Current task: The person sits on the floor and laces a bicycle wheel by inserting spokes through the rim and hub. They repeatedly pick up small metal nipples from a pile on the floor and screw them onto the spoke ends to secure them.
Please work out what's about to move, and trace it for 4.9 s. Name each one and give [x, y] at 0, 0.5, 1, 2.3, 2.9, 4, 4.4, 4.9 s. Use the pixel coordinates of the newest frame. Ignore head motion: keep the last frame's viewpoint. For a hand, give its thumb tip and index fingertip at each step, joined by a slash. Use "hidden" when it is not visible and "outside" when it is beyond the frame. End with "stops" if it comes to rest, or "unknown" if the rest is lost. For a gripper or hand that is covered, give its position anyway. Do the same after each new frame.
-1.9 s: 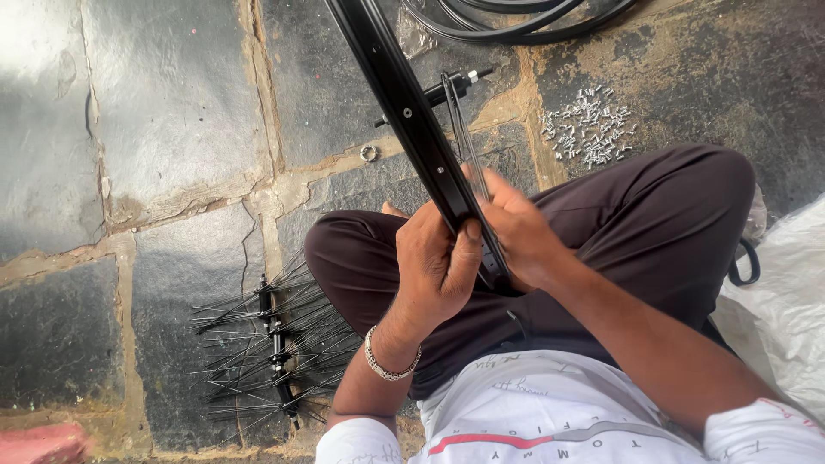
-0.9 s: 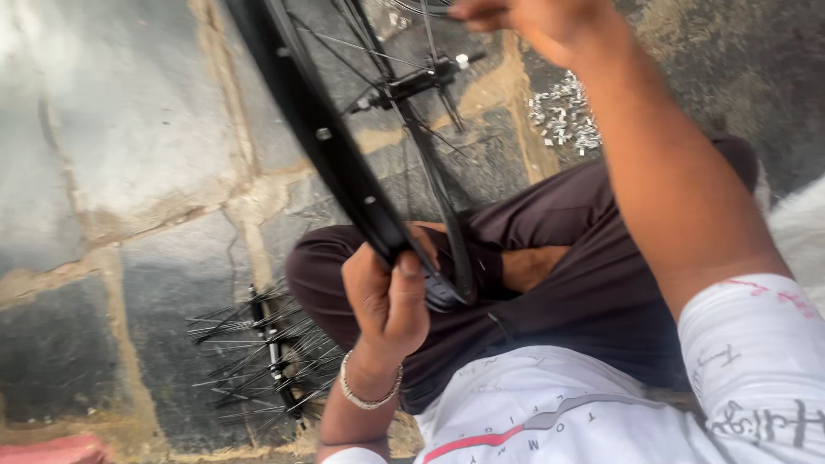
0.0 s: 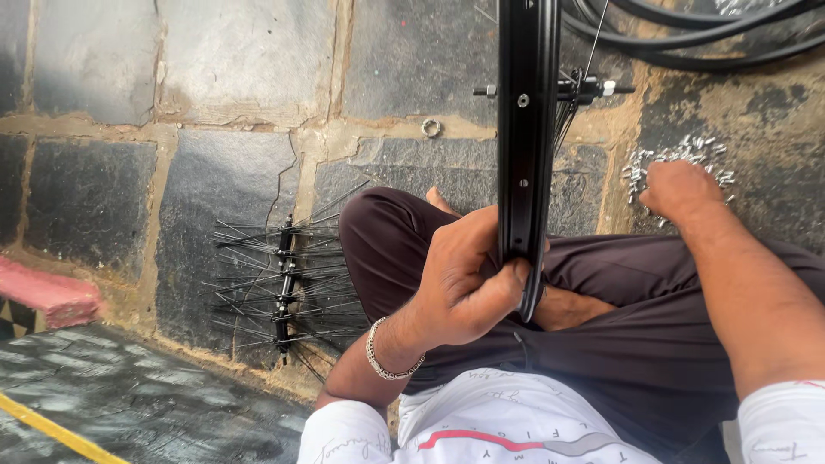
black bicycle wheel with hub and spokes: [535, 103] [523, 110] [462, 130] [449, 151] [447, 148] [437, 150] [440, 149] [456, 143]
left hand: [518, 265]/[531, 251] [514, 266]/[531, 240] [483, 277]/[489, 254] [499, 290]/[504, 255] [507, 285]/[502, 255] [518, 291]/[510, 256] [518, 285]/[512, 253] [513, 244]/[524, 223]
right hand: [653, 196]/[657, 185] [659, 192]/[673, 185] [693, 229]/[690, 227] [531, 280]/[545, 275] [520, 267]/[518, 263] [502, 267]/[503, 259] [506, 269]/[513, 263] [527, 268]/[531, 265]

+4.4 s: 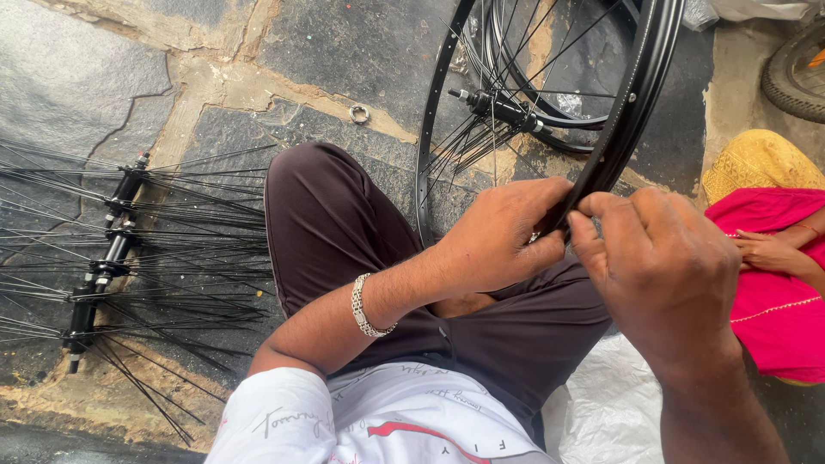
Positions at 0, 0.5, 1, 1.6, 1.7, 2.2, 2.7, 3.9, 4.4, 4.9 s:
black bicycle wheel with hub and spokes: [528, 116] [532, 117] [518, 103] [515, 98] [513, 98] [513, 98] [516, 97] [523, 107] [524, 105] [523, 118]
left hand: [565, 236]/[559, 212] [556, 207]/[563, 193] [565, 209]/[575, 194] [561, 205]/[571, 194] [563, 203]/[570, 195] [558, 207]/[565, 203] [563, 207]/[573, 199] [571, 215]/[566, 209] [577, 213]/[571, 206] [587, 195]/[593, 184]
right hand: [575, 219]/[595, 211] [581, 222]/[598, 215] [585, 213]/[595, 208] [578, 214]/[594, 209] [583, 221]/[594, 211] [574, 222]/[591, 213] [578, 221]/[596, 214] [476, 379]/[466, 378] [520, 322]/[513, 313] [593, 265]/[578, 266]

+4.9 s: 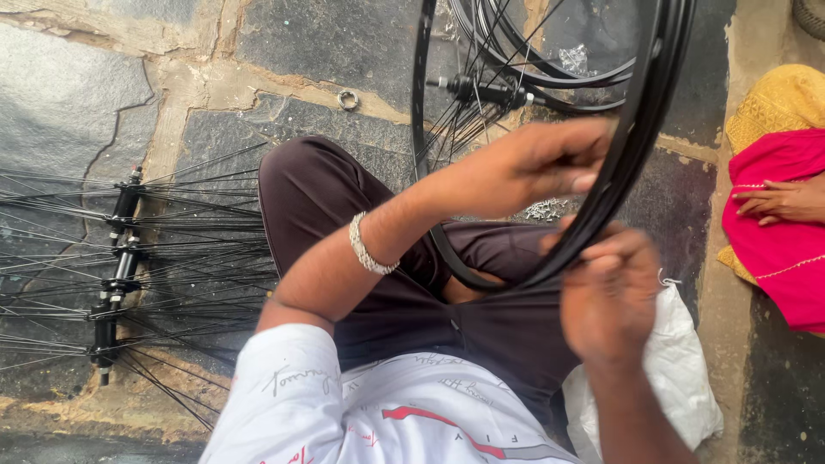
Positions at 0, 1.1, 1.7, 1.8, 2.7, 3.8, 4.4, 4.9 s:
black bicycle wheel with hub and spokes: [522, 98] [542, 109] [537, 109] [543, 111] [545, 116] [526, 137] [521, 98] [509, 82]
left hand: [599, 184]/[607, 169] [560, 224]/[562, 232] [563, 213]/[581, 219] [563, 215]/[580, 221] [570, 221]/[584, 227] [587, 223]/[566, 192] [599, 204]/[594, 189] [611, 221]/[629, 204]
right hand: [608, 263]/[592, 260] [635, 243]/[627, 233] [613, 258]/[621, 252] [605, 261]/[619, 255] [593, 253]/[613, 240] [599, 236]/[601, 216] [622, 211]/[651, 186] [615, 223]/[620, 214]

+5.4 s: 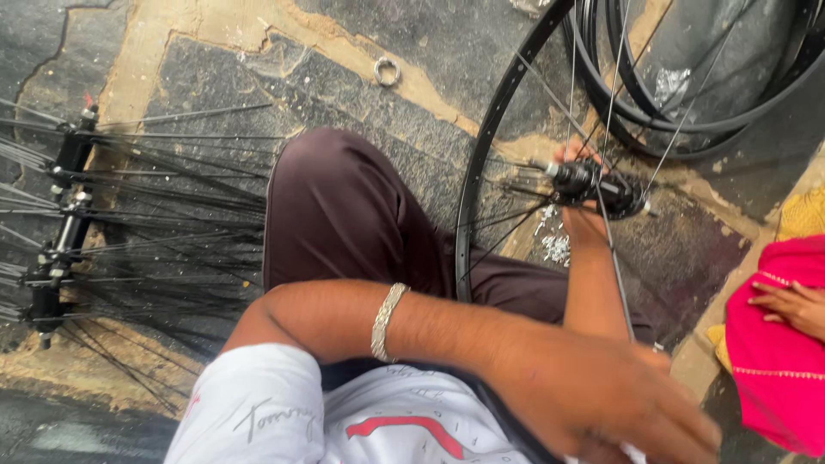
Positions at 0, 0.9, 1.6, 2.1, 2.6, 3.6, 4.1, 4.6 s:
black bicycle wheel with hub and spokes: [606, 191] [602, 203] [600, 201] [609, 208] stops
left hand: outside outside/[596, 442] outside/[594, 443] outside/[598, 449] outside/[603, 452] outside/[601, 449] outside/[600, 452] outside/[594, 443]
right hand: [567, 158]/[568, 145] [534, 66]/[544, 70] [520, 72]/[543, 75] [573, 50]/[614, 8] [590, 40]/[591, 34] [556, 85]/[539, 76] [548, 75]/[546, 83] [539, 88]/[540, 82]

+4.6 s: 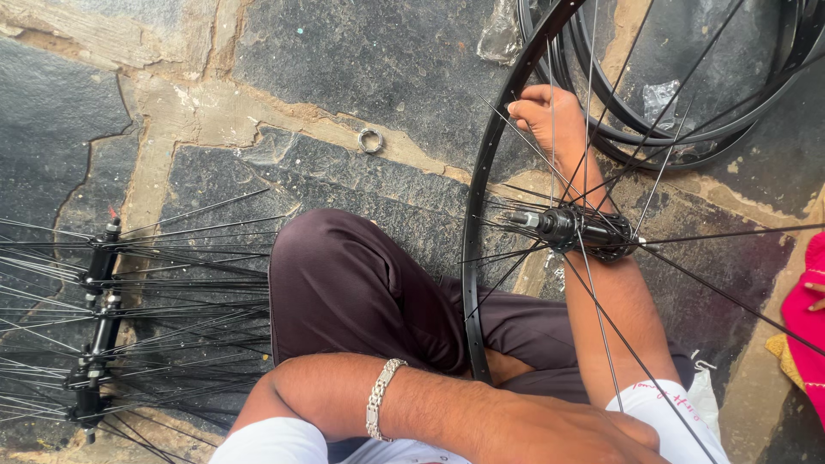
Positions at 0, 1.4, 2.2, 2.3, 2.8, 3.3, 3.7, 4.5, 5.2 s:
black bicycle wheel with hub and spokes: [588, 232] [591, 234] [600, 241] [597, 252] [671, 337] [671, 379] [662, 364] [660, 368] [669, 369]
right hand: [512, 106]/[515, 100] [575, 25]/outside [604, 61]/[576, 68] [595, 115]/[566, 113] outside outside outside outside outside

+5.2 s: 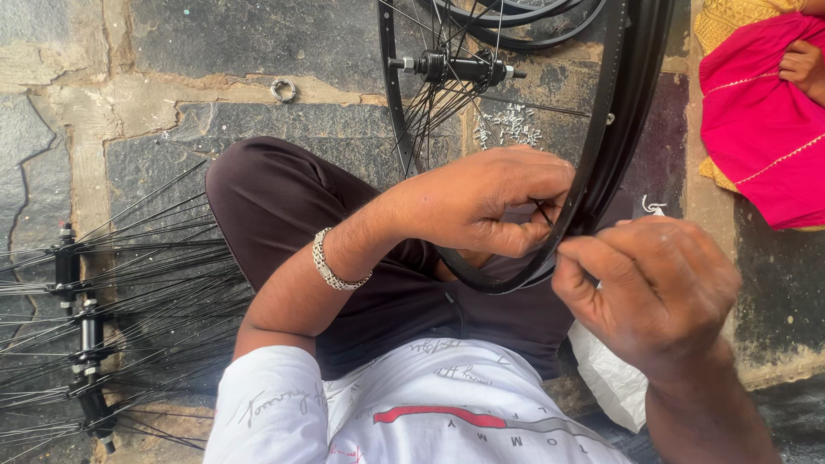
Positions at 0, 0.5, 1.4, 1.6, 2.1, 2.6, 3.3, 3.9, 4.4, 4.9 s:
black bicycle wheel with hub and spokes: [496, 80] [498, 82] [489, 80] [488, 79] [493, 86] [521, 82] [544, 34] [529, 19] [499, 23] [506, 32]
left hand: [540, 241]/[544, 217] [543, 240]/[548, 219] [543, 242]/[550, 214] [543, 241]/[548, 212] [539, 219]/[548, 192] [546, 215]/[537, 212] [608, 77]/[584, 90] [437, 84]/[416, 91] [477, 105]/[482, 136] [419, 90]/[419, 78]
right hand: [563, 244]/[581, 242] [565, 251]/[582, 250] [570, 247]/[591, 243] [580, 244]/[595, 240] [571, 234]/[588, 224] [511, 291]/[513, 248] [514, 249]/[513, 244] [548, 200]/[541, 194] [508, 203]/[496, 183] [517, 211]/[502, 201]

